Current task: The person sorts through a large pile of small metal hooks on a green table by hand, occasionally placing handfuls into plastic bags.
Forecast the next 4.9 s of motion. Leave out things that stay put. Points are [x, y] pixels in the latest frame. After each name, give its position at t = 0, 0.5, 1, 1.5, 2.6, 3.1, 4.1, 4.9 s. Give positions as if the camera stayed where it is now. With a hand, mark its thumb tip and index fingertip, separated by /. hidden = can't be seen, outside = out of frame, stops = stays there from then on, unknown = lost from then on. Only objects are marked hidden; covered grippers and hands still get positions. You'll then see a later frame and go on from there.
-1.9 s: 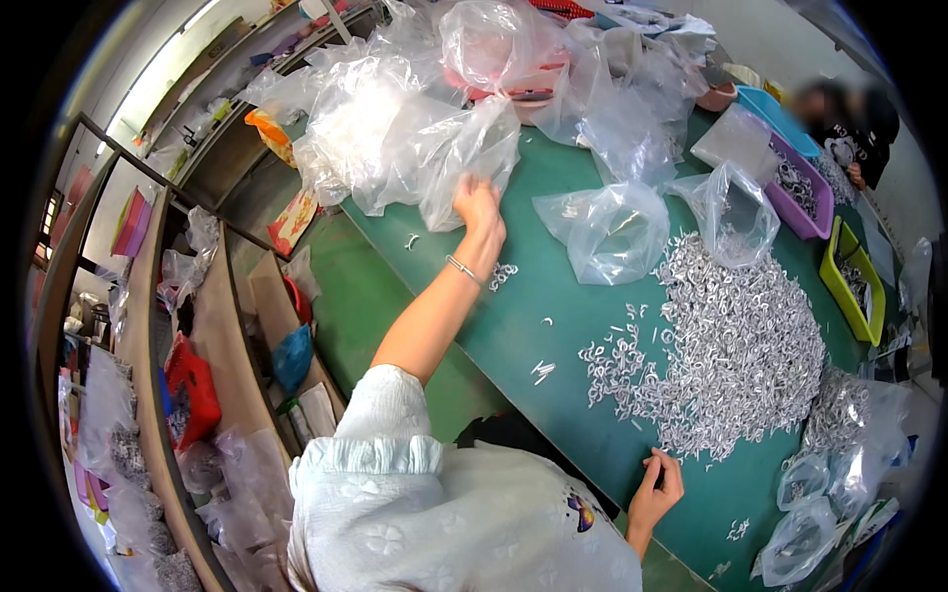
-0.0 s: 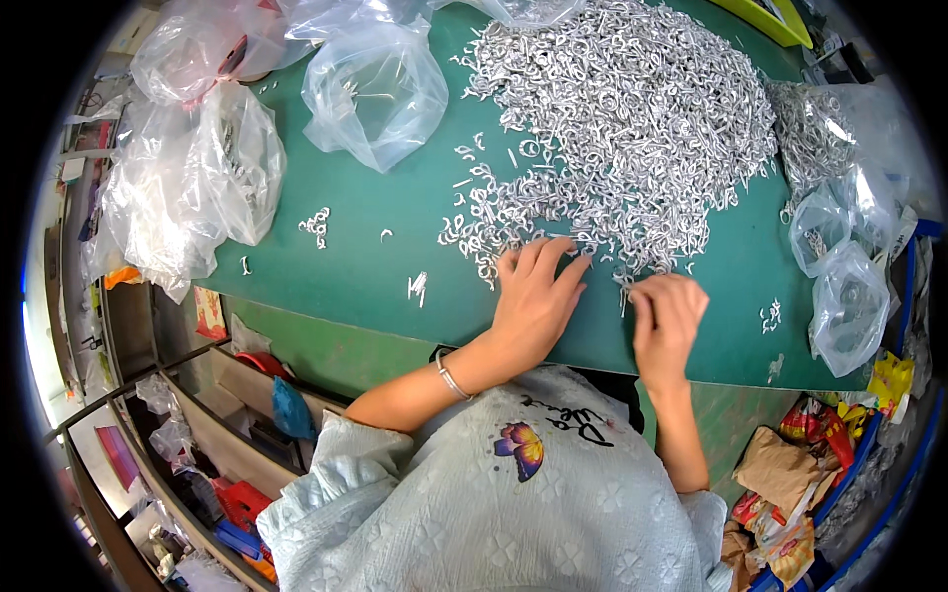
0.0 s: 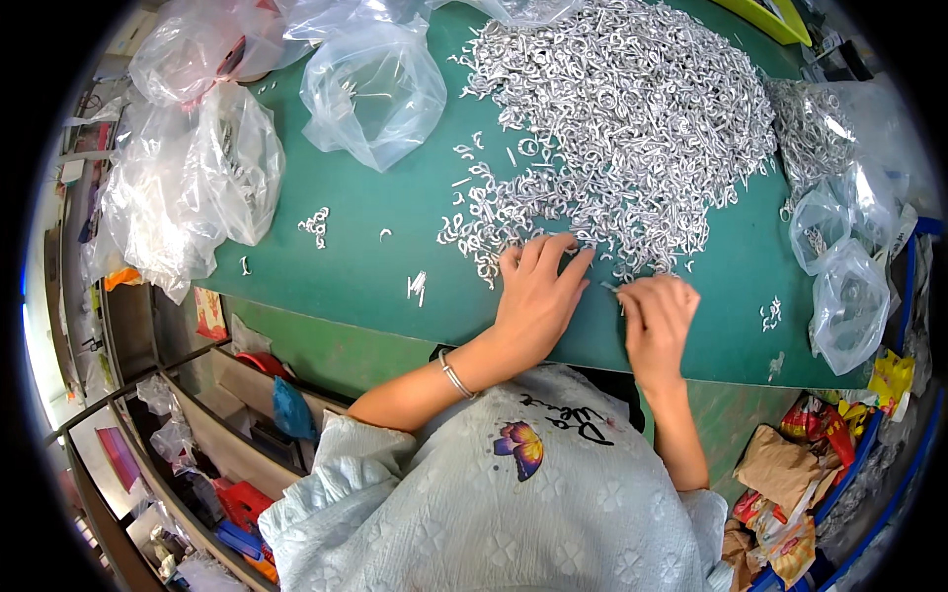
left hand: [579, 286]/[592, 252] [576, 339]/[589, 315] [561, 331]/[571, 314] [583, 348]/[602, 328] [592, 269]/[613, 247] [587, 261]/[608, 234] [585, 319]/[605, 316] [626, 218]/[629, 213]
right hand: [625, 294]/[628, 291] [625, 320]/[627, 307] [619, 327]/[625, 310] [649, 324]/[645, 309] [673, 293]/[684, 266] [675, 282]/[687, 261] [673, 238]/[678, 227] [651, 289]/[653, 284]

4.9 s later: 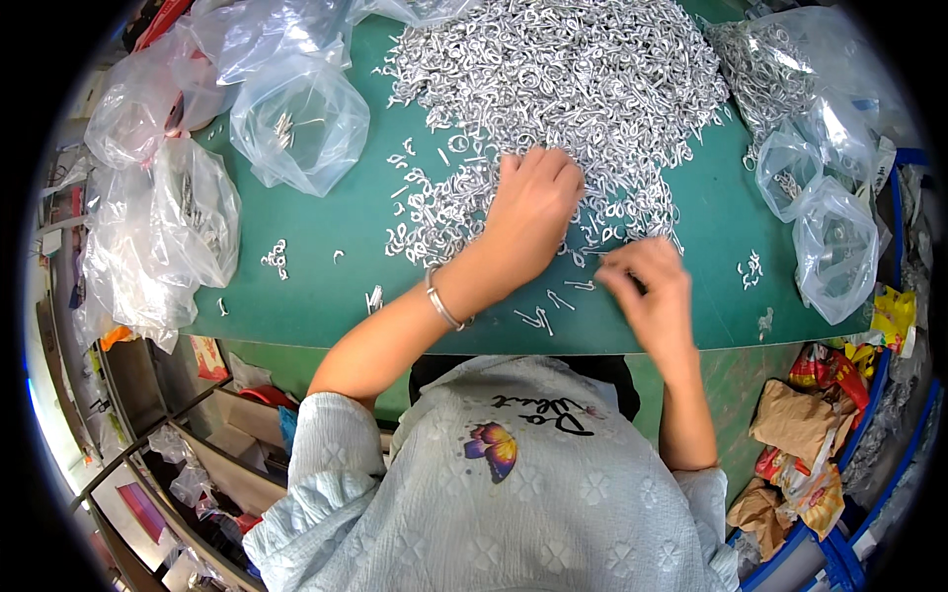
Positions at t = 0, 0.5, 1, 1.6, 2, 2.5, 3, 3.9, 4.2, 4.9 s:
left hand: [576, 195]/[577, 189] [554, 277]/[565, 270] [566, 182]/[571, 175] [561, 228]/[570, 215] [556, 255]/[561, 243] [555, 299]/[577, 284] [585, 262]/[604, 244] [568, 160]/[580, 151] [577, 171]/[584, 163] [607, 189]/[627, 175]
right hand: [613, 264]/[614, 258] [663, 182]/[667, 181] [631, 188]/[640, 191] [655, 184]/[652, 173] [632, 244]/[624, 235] [664, 273]/[670, 257] [687, 252]/[692, 251] [670, 211]/[668, 206] [692, 197]/[693, 192] [687, 196]/[689, 185]

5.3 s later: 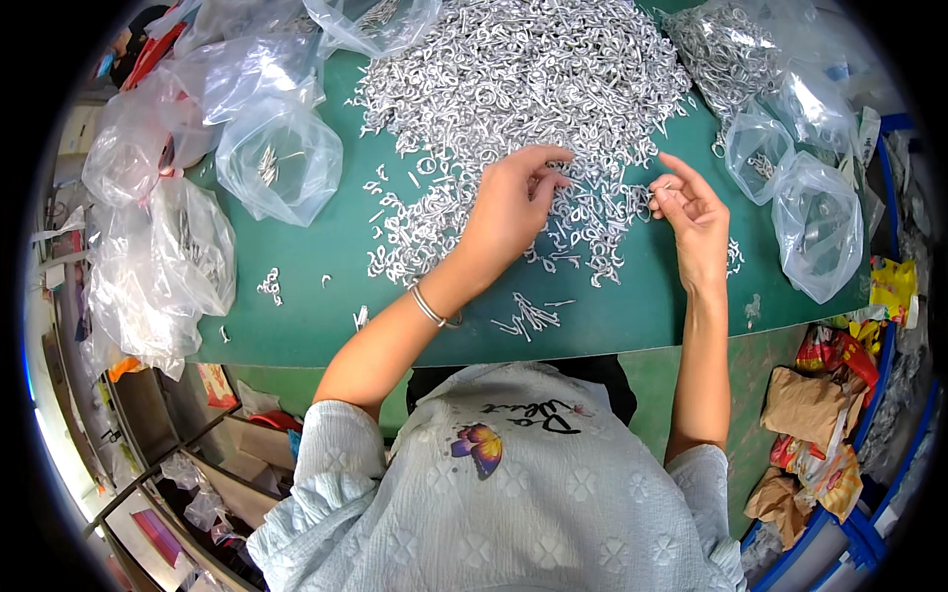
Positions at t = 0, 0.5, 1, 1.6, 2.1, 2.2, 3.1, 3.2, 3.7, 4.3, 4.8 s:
left hand: [544, 183]/[566, 159] [617, 226]/[617, 203] [612, 229]/[610, 215] [622, 235]/[615, 216] [563, 198]/[570, 173] [594, 215]/[606, 196] [583, 197]/[587, 190] [582, 192]/[587, 187] [550, 225]/[553, 207] [541, 203]/[540, 192] [550, 213]/[550, 198]
right hand: [654, 187]/[653, 164] [632, 213]/[625, 200] [624, 222]/[618, 207] [630, 219]/[625, 210] [666, 199]/[662, 191] [648, 203]/[649, 195] [643, 196]/[649, 200] [635, 212]/[643, 215] [586, 283]/[584, 268] [596, 205]/[598, 192] [569, 222]/[565, 198]

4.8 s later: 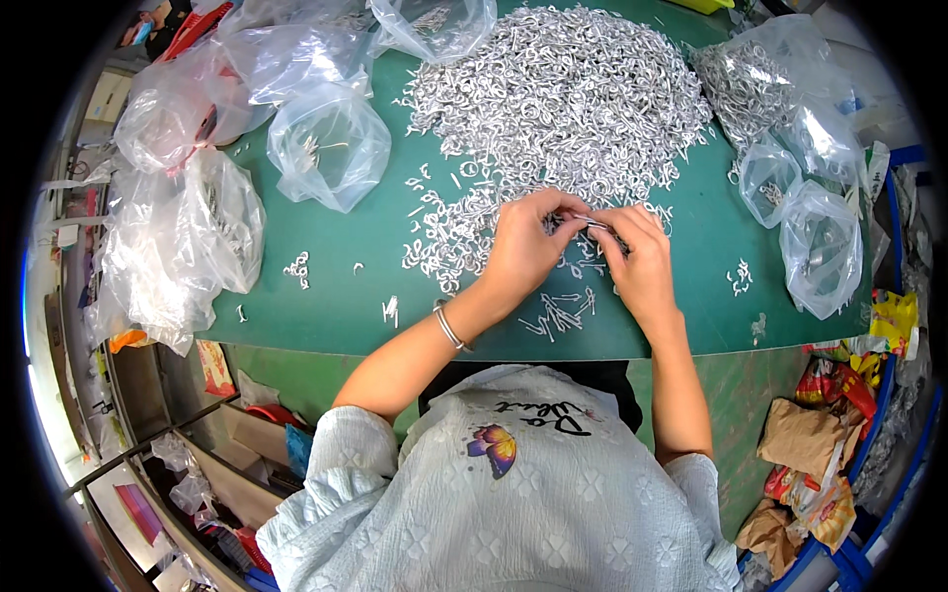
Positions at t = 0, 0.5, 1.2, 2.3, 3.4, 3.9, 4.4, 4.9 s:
left hand: [580, 223]/[581, 209] [563, 226]/[574, 214] [582, 263]/[587, 255] [561, 295]/[571, 287] [517, 233]/[523, 214] [530, 215]/[529, 182] [523, 193]/[526, 185] [518, 185]/[517, 177]
right hand: [596, 233]/[595, 211] [602, 290]/[600, 278] [652, 252]/[652, 248] [608, 284]/[609, 269] [610, 238]/[612, 225] [612, 207]/[617, 191] [588, 206]/[597, 179] [622, 206]/[623, 198]

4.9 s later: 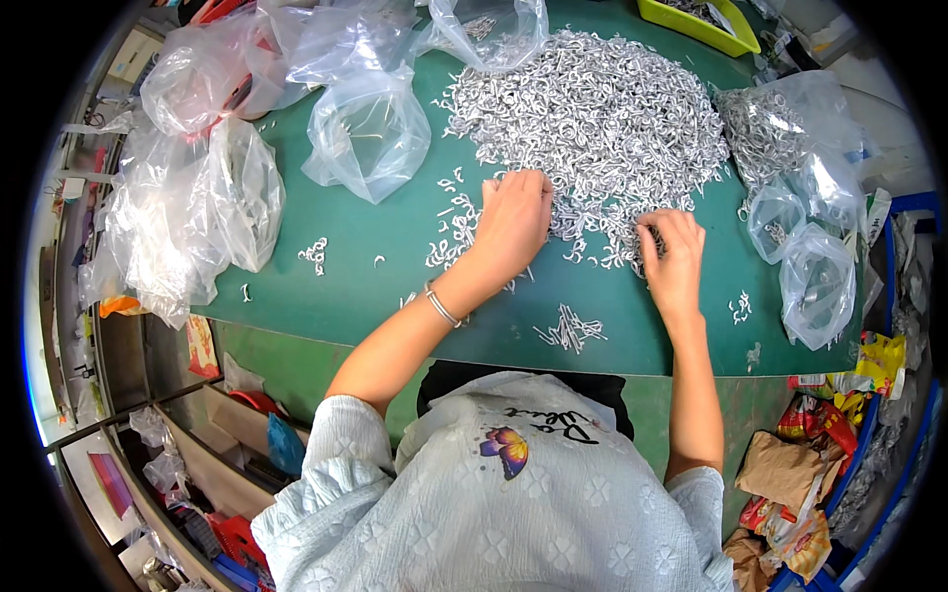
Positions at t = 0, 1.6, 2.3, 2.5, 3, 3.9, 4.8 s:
left hand: [546, 200]/[546, 191] [558, 197]/[560, 186] [583, 329]/[597, 316] [557, 293]/[566, 281] [540, 242]/[554, 221] [515, 234]/[522, 196] [574, 242]/[574, 230]
right hand: [640, 231]/[642, 223] [654, 232]/[653, 225] [586, 244]/[579, 215] [590, 241]/[583, 227] [586, 238]/[587, 220] [583, 241]/[581, 238] [598, 231]/[613, 225]

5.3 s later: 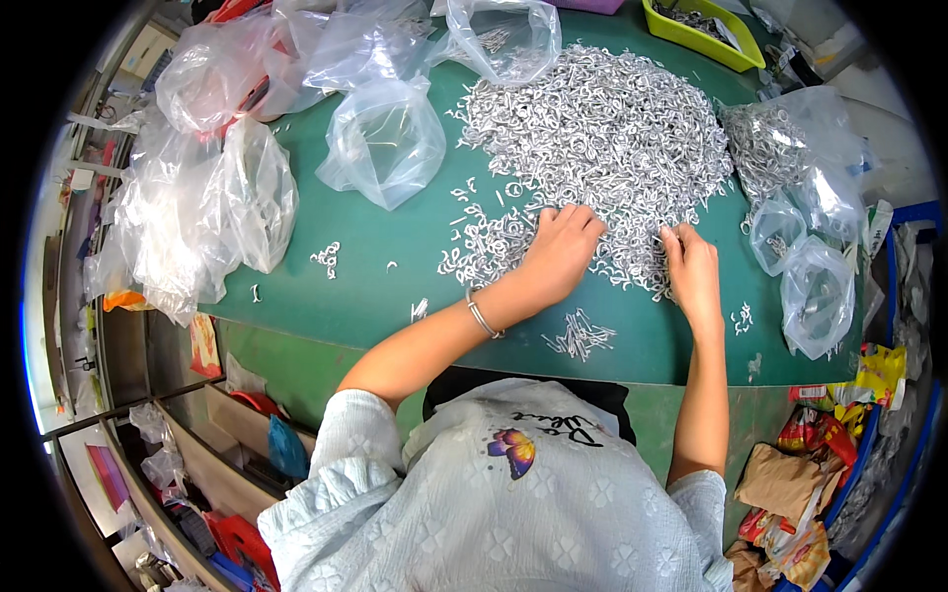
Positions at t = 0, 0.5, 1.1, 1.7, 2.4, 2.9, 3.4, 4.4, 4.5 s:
left hand: [590, 250]/[602, 232] [595, 262]/[608, 248] [598, 262]/[617, 238] [615, 220]/[628, 212] [605, 229]/[627, 212] [613, 250]/[625, 231] [574, 269]/[584, 248] [538, 262]/[542, 227] [551, 272]/[556, 237]
right hand: [665, 227]/[675, 248] [589, 311]/[601, 305] [665, 269]/[673, 266] [670, 250]/[668, 242] [670, 254]/[670, 241] [648, 246]/[655, 236] [606, 312]/[611, 305] [598, 225]/[602, 215] [582, 208]/[588, 196]

